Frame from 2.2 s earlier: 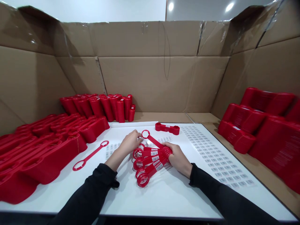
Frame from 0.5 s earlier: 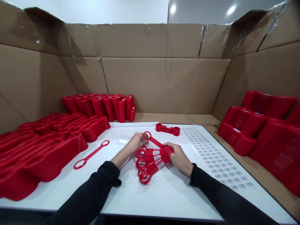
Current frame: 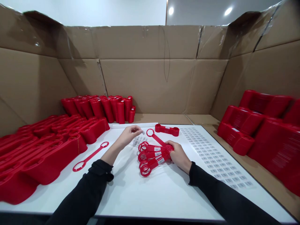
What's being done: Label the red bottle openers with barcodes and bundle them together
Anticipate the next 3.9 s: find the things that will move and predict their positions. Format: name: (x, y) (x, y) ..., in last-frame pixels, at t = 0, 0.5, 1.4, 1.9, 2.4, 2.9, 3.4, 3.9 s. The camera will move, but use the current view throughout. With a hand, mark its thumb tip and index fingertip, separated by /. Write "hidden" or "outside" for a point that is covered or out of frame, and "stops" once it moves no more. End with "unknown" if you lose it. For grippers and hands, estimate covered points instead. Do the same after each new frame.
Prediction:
bunch of red bottle openers: (156, 155) (154, 156) (155, 156) (153, 157) (156, 160) (157, 169) (158, 168) (160, 166)
white barcode sticker: (143, 133) (158, 139) (160, 140) (157, 140) (158, 147) hidden hidden hidden
left hand: (145, 132)/(143, 134) (158, 137)/(157, 141) (158, 137)/(158, 140) (156, 134)/(152, 123) (151, 145)/(150, 144) (149, 162)/(149, 161) (154, 164)/(153, 167) (150, 180)/(152, 166)
right hand: (170, 155)/(162, 148) (169, 154)/(160, 145) (170, 155)/(161, 145) (168, 155)/(159, 145) (172, 158)/(163, 149) (171, 165)/(164, 157) (171, 165)/(164, 159) (174, 168)/(167, 161)

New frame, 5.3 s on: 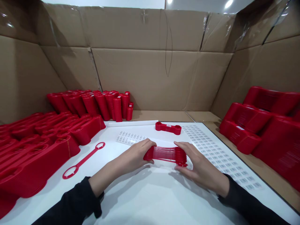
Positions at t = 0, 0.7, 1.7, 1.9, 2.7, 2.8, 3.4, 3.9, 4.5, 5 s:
bunch of red bottle openers: (165, 154) (165, 151) (164, 117) (168, 117) (170, 122) stops
yellow rubber band: hidden hidden (176, 158) (176, 158) (176, 158) (176, 158) (177, 161) (180, 157) (192, 112) (179, 120)
left hand: (152, 162)/(155, 152) (155, 161)/(157, 150) (164, 112)/(163, 115) (160, 108)/(159, 110) (162, 116)/(163, 116) (162, 115)/(163, 117) (166, 117)/(164, 120) stops
right hand: (177, 165)/(173, 144) (173, 158)/(169, 148) (170, 122)/(171, 122) (169, 123)/(170, 122) (178, 121)/(175, 119) (176, 134)/(173, 132) (181, 162)/(180, 169) (182, 153)/(183, 153) (192, 109)/(191, 101) (177, 124)/(181, 118)

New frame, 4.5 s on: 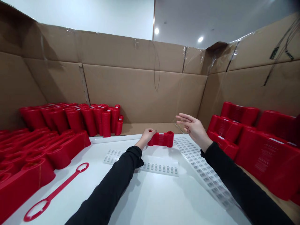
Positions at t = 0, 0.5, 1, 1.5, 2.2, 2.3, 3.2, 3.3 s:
bunch of red bottle openers: (161, 136) (161, 137) (161, 136) (161, 136) (161, 136) (160, 135) (151, 126) (149, 120)
short stack of red bottle openers: (161, 142) (161, 142) (161, 141) (162, 141) (162, 141) (161, 141) (152, 131) (149, 127)
yellow rubber band: (181, 126) (170, 133) hidden hidden hidden hidden (159, 123) (158, 119)
right hand: (181, 123)/(179, 116) (169, 138)/(172, 132) (168, 147)/(166, 137) (170, 149)/(164, 140) (170, 148)/(164, 138) (169, 146)/(163, 136) (156, 127)/(155, 126) (154, 123)/(154, 120)

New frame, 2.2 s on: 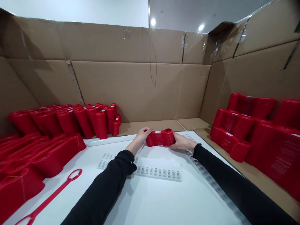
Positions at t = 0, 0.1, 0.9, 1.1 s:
bunch of red bottle openers: (160, 136) (159, 135) (148, 125) (145, 119)
short stack of red bottle openers: (160, 142) (160, 142) (148, 132) (145, 128)
right hand: (171, 149)/(164, 138) (169, 147)/(163, 136) (153, 127)/(153, 125) (151, 123)/(151, 119)

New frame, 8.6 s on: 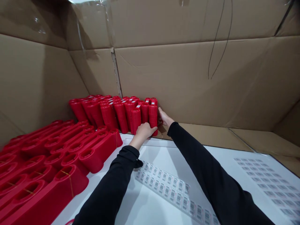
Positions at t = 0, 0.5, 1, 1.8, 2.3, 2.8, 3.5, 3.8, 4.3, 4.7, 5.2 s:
bunch of red bottle openers: (153, 112) (155, 114) (155, 114) (155, 114) (155, 110) (157, 111) (157, 102) (192, 118) outside (220, 224) (220, 224)
short stack of red bottle openers: (153, 126) (155, 129) (155, 129) (155, 129) (155, 128) (156, 130) (159, 111) (194, 130) outside outside outside
single red bottle opener: (70, 222) (70, 222) (70, 222) outside hidden outside hidden hidden hidden hidden (205, 170)
yellow rubber band: hidden hidden hidden hidden hidden hidden hidden hidden (204, 224) outside outside
left hand: (156, 128)/(150, 131) (157, 125)/(155, 131) (123, 133)/(122, 131) (111, 135)/(115, 127) (155, 104)/(153, 102) (163, 115)/(157, 104) (160, 111)/(154, 101) (191, 145)/(177, 119) outside (191, 169)/(192, 162) (192, 182)/(190, 169)
right hand: (158, 106)/(153, 113) (168, 119)/(169, 121) outside/(233, 208) (108, 204)/(106, 198) outside outside outside outside unknown

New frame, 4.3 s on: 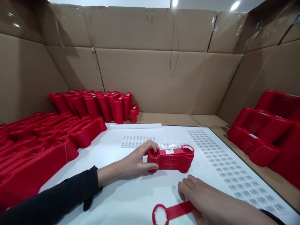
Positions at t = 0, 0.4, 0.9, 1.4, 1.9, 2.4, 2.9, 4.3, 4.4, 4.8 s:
bunch of red bottle openers: (170, 156) (164, 158) stops
short stack of red bottle openers: (170, 165) (163, 167) stops
single red bottle opener: (179, 210) (168, 131) (157, 132) (157, 133) (157, 132) (157, 132) (158, 132) (156, 124) stops
yellow rubber band: (155, 159) (149, 163) stops
left hand: (158, 168)/(156, 157) (152, 135)/(154, 132) (154, 145)/(155, 139) (152, 142)/(152, 140) (152, 140)/(153, 140) (152, 139)/(153, 141) (154, 140)/(153, 143) (157, 126)/(155, 129) (157, 126)/(155, 129) (156, 126)/(152, 128)
right hand: (195, 211)/(182, 203) (178, 141)/(176, 142) (160, 136)/(161, 137) (159, 136)/(160, 137) (159, 135)/(159, 137) (160, 136)/(160, 137) (160, 136)/(160, 137) (162, 129)/(157, 131) (162, 130)/(157, 131) (157, 129)/(156, 133)

